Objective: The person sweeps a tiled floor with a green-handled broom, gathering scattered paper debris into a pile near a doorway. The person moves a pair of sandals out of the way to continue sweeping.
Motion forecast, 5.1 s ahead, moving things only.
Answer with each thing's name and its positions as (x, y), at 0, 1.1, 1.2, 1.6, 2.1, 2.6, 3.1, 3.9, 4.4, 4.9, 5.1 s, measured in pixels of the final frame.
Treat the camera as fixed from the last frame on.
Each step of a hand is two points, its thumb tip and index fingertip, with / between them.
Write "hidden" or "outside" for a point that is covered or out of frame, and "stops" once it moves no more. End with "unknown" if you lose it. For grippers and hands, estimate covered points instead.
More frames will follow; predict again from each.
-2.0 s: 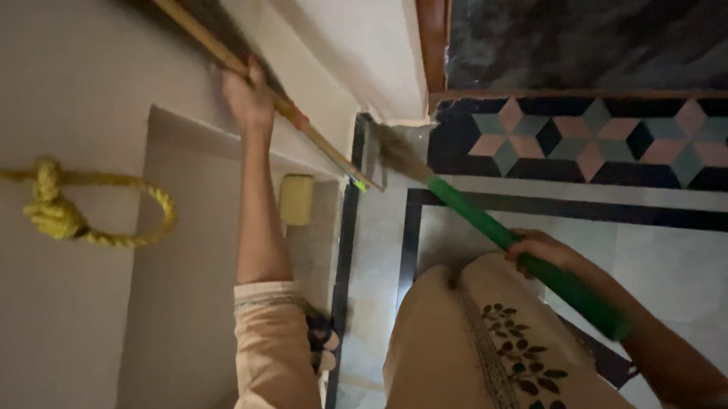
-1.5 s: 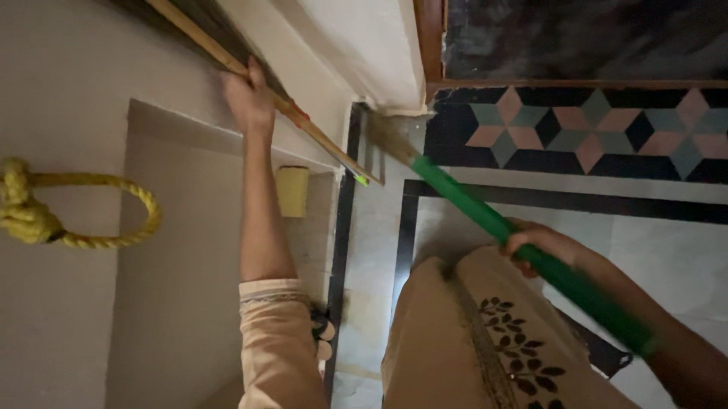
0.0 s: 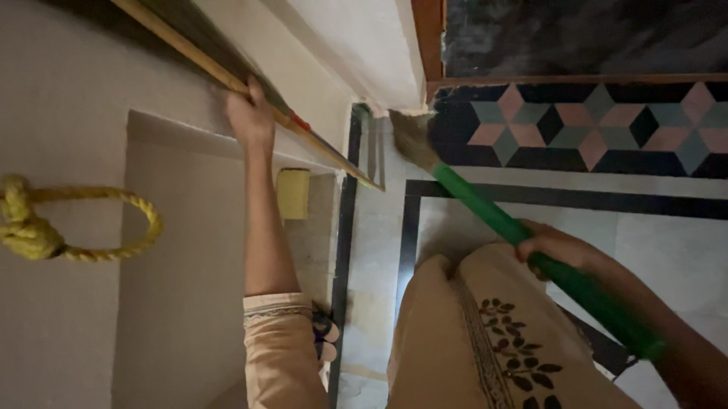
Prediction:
green-handled grass broom: (506, 229) (472, 218) (487, 214) (525, 241) (558, 237) (523, 238) (533, 234) (327, 249) (446, 240) (486, 205) (465, 181)
wooden stick and red-collared broom bunch: (279, 114) (279, 114) (276, 112) (286, 70) (275, 60) (283, 54) (287, 47) (312, 40) stops
left hand: (250, 77)/(235, 81) (248, 69)/(242, 74) (246, 69)/(244, 83) (244, 23)/(241, 35) (237, 3)/(240, 30) outside outside (324, 277)/(310, 280) (476, 295)/(459, 295) (504, 280)/(490, 277) (504, 253)/(490, 246)
right hand: (515, 257)/(505, 238) (486, 232)/(484, 238) (511, 228)/(503, 229) (550, 284)/(544, 285) (588, 285)/(589, 298) (528, 267)/(526, 266) (551, 262)/(541, 246) (370, 262)/(335, 226) (444, 236)/(438, 219) (479, 181)/(479, 164) (450, 170)/(448, 161)

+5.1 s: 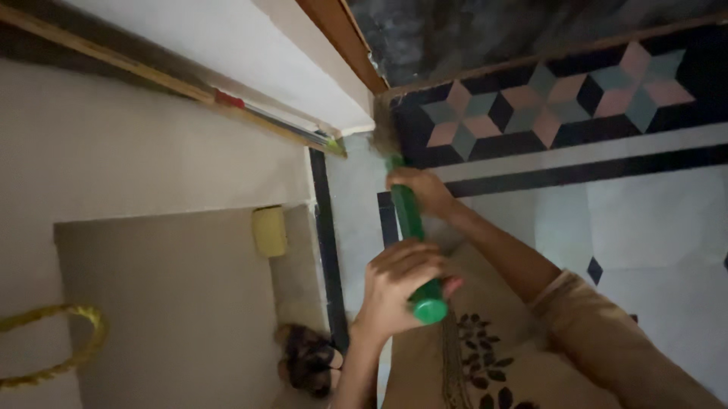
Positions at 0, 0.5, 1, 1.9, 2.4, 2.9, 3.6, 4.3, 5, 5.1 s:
green-handled grass broom: (406, 210) (530, 209) (417, 243) (659, 294) (664, 346) outside outside outside outside outside
left hand: (454, 286)/(438, 282) (507, 284)/(515, 270) (431, 343)/(416, 334) outside outside outside outside outside outside outside
right hand: (395, 195)/(390, 186) (532, 200)/(538, 182) (420, 231)/(411, 217) (620, 284)/(627, 279) (596, 347)/(610, 341) outside/(662, 378) outside/(713, 397) outside/(723, 407) (699, 393)/(723, 387) (662, 379)/(686, 369)

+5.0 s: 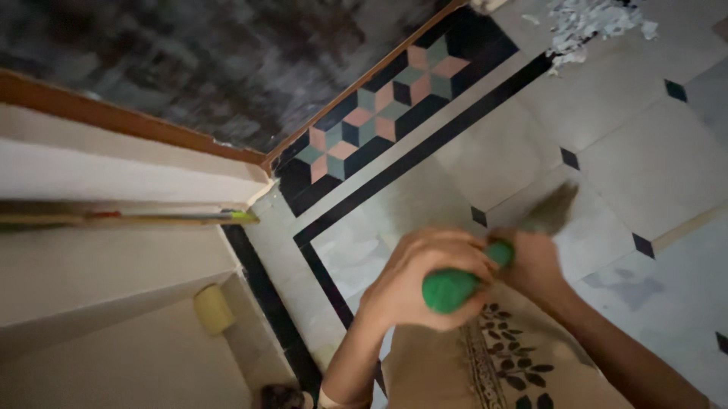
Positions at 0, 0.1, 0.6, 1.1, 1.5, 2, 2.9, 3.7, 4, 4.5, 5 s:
green-handled grass broom: (500, 252) (488, 246) (463, 217) (431, 281) (500, 190) (391, 289) (471, 126) (460, 182) (516, 237) (684, 362) (564, 297)
left hand: (479, 305)/(484, 285) (472, 289)/(474, 269) (471, 380)/(478, 365) (475, 370)/(487, 337) (507, 302)/(500, 284) (477, 328)/(480, 311) (488, 244)/(496, 240) (479, 282)/(486, 279) (532, 334)/(534, 335) (579, 326)/(571, 318) (469, 309)/(454, 314)
right hand: (488, 260)/(499, 247) (473, 265)/(485, 248) (446, 229)/(445, 218) (431, 301)/(417, 284) (487, 208)/(486, 190) (392, 304)/(384, 301) (456, 156)/(455, 149) (445, 212)/(452, 209) (493, 238)/(501, 240) (637, 319)/(637, 322) (500, 269)/(501, 272)

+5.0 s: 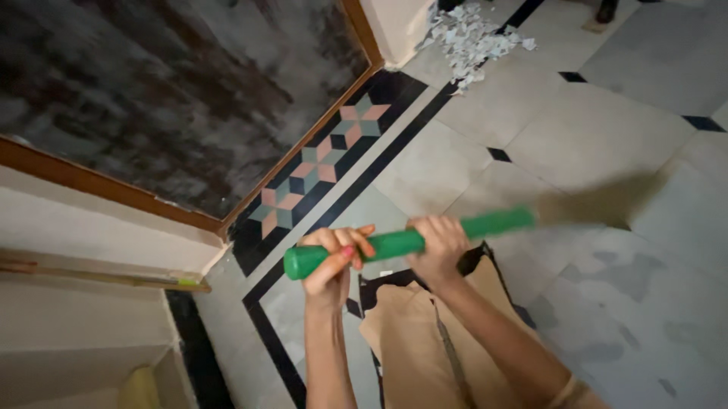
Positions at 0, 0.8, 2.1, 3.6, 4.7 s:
green-handled grass broom: (478, 227) (565, 276) (414, 276) (522, 194) (559, 175)
left hand: (353, 251)/(339, 265) (441, 257)/(444, 253) (284, 258)/(287, 271) (489, 283)/(478, 259) (539, 302)/(532, 261)
right hand: (411, 227)/(411, 228) (590, 266)/(603, 275) (415, 271)/(418, 260) (499, 186)/(508, 182) (539, 194)/(556, 183)

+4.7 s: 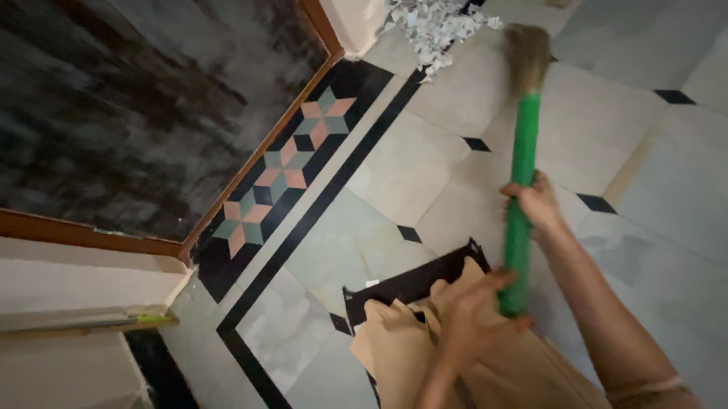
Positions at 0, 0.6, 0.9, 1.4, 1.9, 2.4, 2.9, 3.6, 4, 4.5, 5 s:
green-handled grass broom: (523, 165) (544, 135) (538, 141) (516, 150) (515, 137) (476, 152) (429, 230) (312, 219) (369, 150) (363, 170) (385, 144)
pile of white paper scraps: (437, 25) (437, 25) (437, 25) (437, 25) (437, 25) (396, 45) (434, 29) stops
left hand: (522, 320)/(508, 274) (499, 291)/(492, 263) (496, 292)/(481, 260) (475, 279)/(464, 258) (468, 279)/(458, 266) (487, 295)/(480, 274) (472, 297)/(475, 291) (365, 225)/(371, 229) (351, 180)/(365, 187) (366, 196)/(370, 200) (362, 200)/(371, 203)
right hand: (505, 188)/(521, 173) (528, 167)/(556, 139) (526, 170)/(551, 138) (495, 184)/(527, 159) (506, 174)/(525, 139) (489, 215)/(500, 177) (451, 260)/(436, 220) (355, 251)/(352, 209) (386, 171)/(394, 158) (376, 213)/(378, 156) (382, 186)/(408, 149)

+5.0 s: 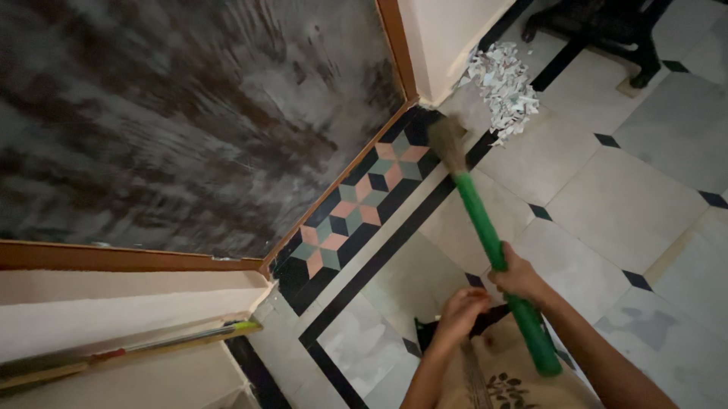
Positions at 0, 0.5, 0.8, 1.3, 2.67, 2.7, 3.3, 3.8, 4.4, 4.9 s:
green-handled grass broom: (489, 239) (515, 217) (507, 166) (492, 119) (528, 167) (531, 166) (584, 114) (573, 132) (570, 108) (583, 150)
pile of white paper scraps: (505, 89) (505, 89) (505, 75) (510, 75) (522, 75) (523, 77) (524, 85) (512, 84) (501, 89) (503, 101)
left hand: (486, 296)/(486, 293) (498, 290)/(491, 269) (512, 272)/(491, 224) (479, 247)/(462, 224) (477, 261)/(474, 247) (483, 262)/(480, 247) (531, 275)/(530, 260) (498, 279)/(495, 266) (509, 262)/(508, 248) (507, 263)/(503, 250)
right hand: (491, 277)/(505, 242) (515, 244)/(509, 225) (499, 209)/(505, 179) (484, 154)/(485, 138) (545, 236)/(537, 205) (547, 241)/(542, 210) (593, 158)/(577, 146) (573, 177)/(582, 163) (572, 158)/(584, 139) (615, 207)/(620, 174)

